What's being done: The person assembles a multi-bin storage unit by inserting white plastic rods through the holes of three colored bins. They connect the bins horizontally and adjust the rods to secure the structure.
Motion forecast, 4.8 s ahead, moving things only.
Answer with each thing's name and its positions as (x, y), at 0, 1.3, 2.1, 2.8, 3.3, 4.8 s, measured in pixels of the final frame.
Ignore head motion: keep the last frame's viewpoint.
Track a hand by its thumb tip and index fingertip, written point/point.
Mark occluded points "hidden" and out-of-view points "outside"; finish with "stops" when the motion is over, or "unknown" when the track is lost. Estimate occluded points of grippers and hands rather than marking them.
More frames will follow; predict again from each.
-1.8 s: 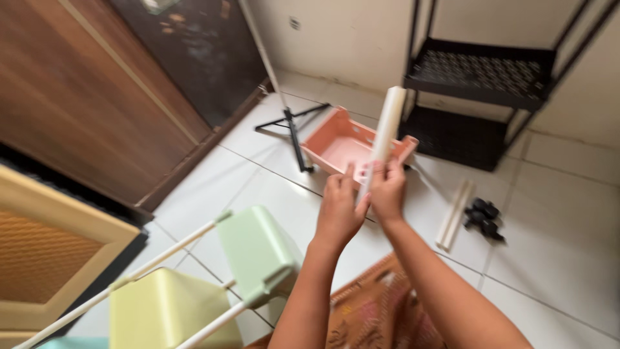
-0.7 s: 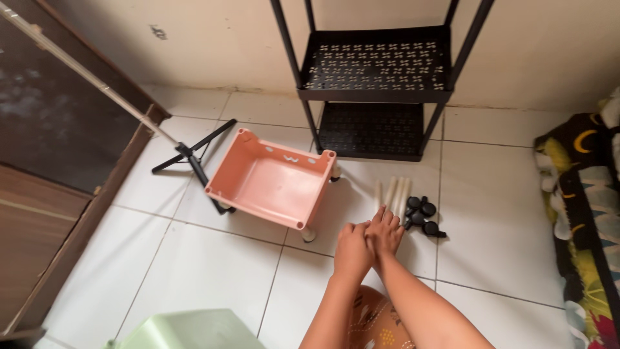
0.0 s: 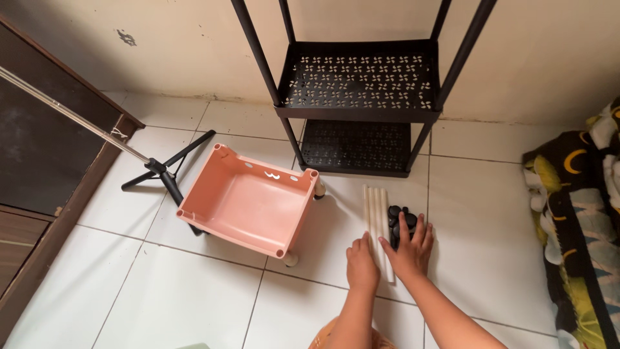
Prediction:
pair of white plastic rods: (372, 231) outside stops
black caster wheels: (402, 223) outside stops
left hand: (367, 259)/(365, 233) outside outside outside outside outside
right hand: (381, 240)/(402, 214) outside outside outside outside outside

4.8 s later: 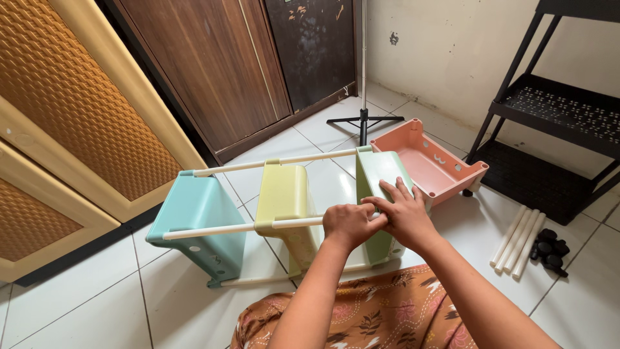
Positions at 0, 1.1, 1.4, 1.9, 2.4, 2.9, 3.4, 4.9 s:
left hand: (383, 214)/(369, 221) (368, 210)/(350, 210) (295, 186)/(291, 187) (294, 190)/(290, 188) (298, 190)/(291, 187) (284, 196)/(287, 189) (277, 194)/(279, 185) (276, 195)/(279, 183)
right hand: (376, 224)/(367, 201) (367, 231)/(363, 187) (338, 227)/(336, 204) (318, 226)/(331, 222) (315, 224)/(332, 221) (315, 222)/(336, 229) (298, 226)/(319, 222) (295, 226)/(317, 226)

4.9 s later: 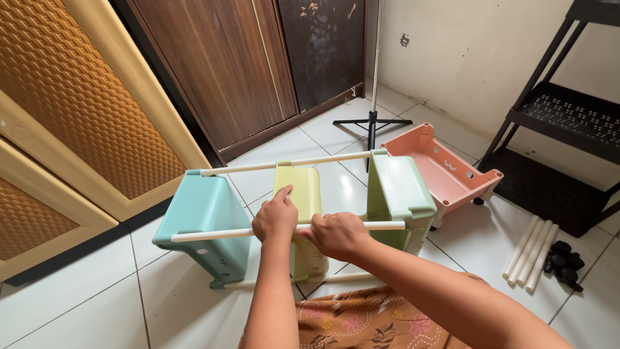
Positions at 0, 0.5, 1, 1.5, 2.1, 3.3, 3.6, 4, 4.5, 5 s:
white plastic rod: (347, 227) (347, 226) (350, 226) (356, 229) (370, 192) (391, 191) stops
right hand: (304, 233)/(327, 233) (305, 230)/(326, 225) (334, 231)/(330, 230) (325, 236)/(340, 233) (354, 175)/(358, 175) (384, 166)/(379, 172) (383, 165)/(377, 170) (385, 165)/(377, 170) (392, 168)/(378, 169) (392, 169)/(378, 169)

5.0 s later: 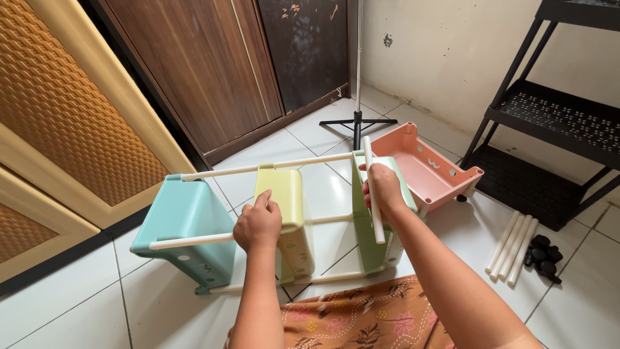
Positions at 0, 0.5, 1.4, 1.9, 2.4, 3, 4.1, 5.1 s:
white plastic rod: (373, 189) (372, 187) (493, 225) (487, 243) stops
three-bin pastel storage rack: (283, 218) (283, 220) (274, 211) (274, 211) (274, 211) (274, 211) (269, 234) (267, 237)
left hand: (269, 202)/(268, 192) (274, 201)/(268, 188) (482, 248)/(478, 244) (478, 267)/(475, 246) (489, 230)/(498, 215) (387, 182)/(382, 162) (345, 169)/(338, 166) (348, 163)/(343, 168)
right hand: (374, 168)/(360, 169) (375, 169)/(365, 159) (501, 229)/(506, 227) (489, 272)/(496, 255) (496, 240)/(500, 221) (395, 184)/(387, 161) (355, 205)/(356, 178) (355, 202)/(354, 177)

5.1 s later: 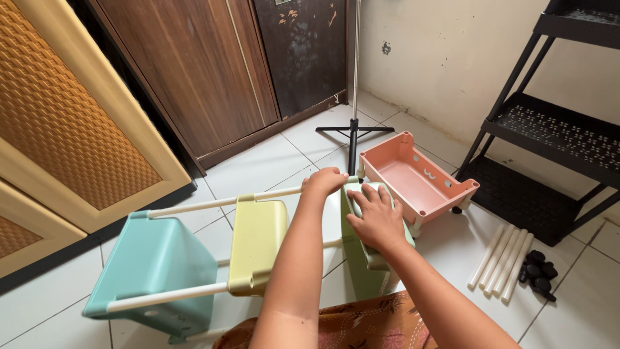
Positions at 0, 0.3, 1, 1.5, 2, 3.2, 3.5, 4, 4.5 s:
three-bin pastel storage rack: (260, 250) (255, 257) (249, 265) (248, 265) (244, 266) (262, 269) (269, 265) stops
left hand: (345, 176)/(340, 180) (342, 177)/(332, 191) (336, 180)/(331, 197) (338, 178)/(329, 196) (341, 175)/(326, 197) (317, 177)/(300, 179) (296, 198)/(282, 195) (301, 196)/(285, 198) (289, 195)/(292, 192)
right hand: (352, 218)/(351, 192) (351, 218)/(346, 193) (348, 219)/(342, 194) (348, 218)/(343, 192) (348, 216)/(344, 191) (334, 200)/(344, 185) (321, 186)/(323, 168) (324, 181)/(322, 172) (326, 180)/(322, 173)

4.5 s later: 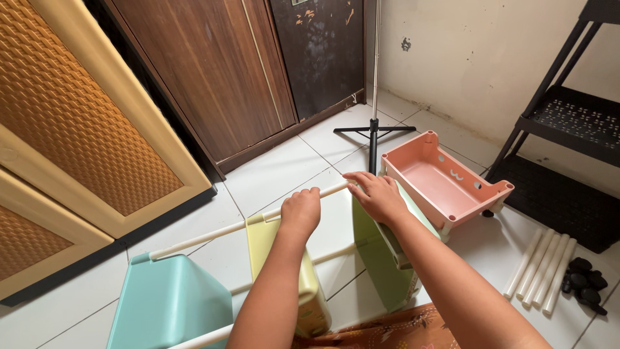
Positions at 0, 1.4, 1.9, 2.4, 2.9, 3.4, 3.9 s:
three-bin pastel storage rack: (291, 276) (286, 273) (286, 273) (295, 273) (296, 267) (297, 261) (299, 257)
left hand: (310, 202)/(313, 198) (327, 196)/(317, 200) (320, 202)/(317, 205) (304, 208)/(310, 199) (308, 200)/(313, 198) (317, 201)/(324, 188) (314, 196)/(315, 192)

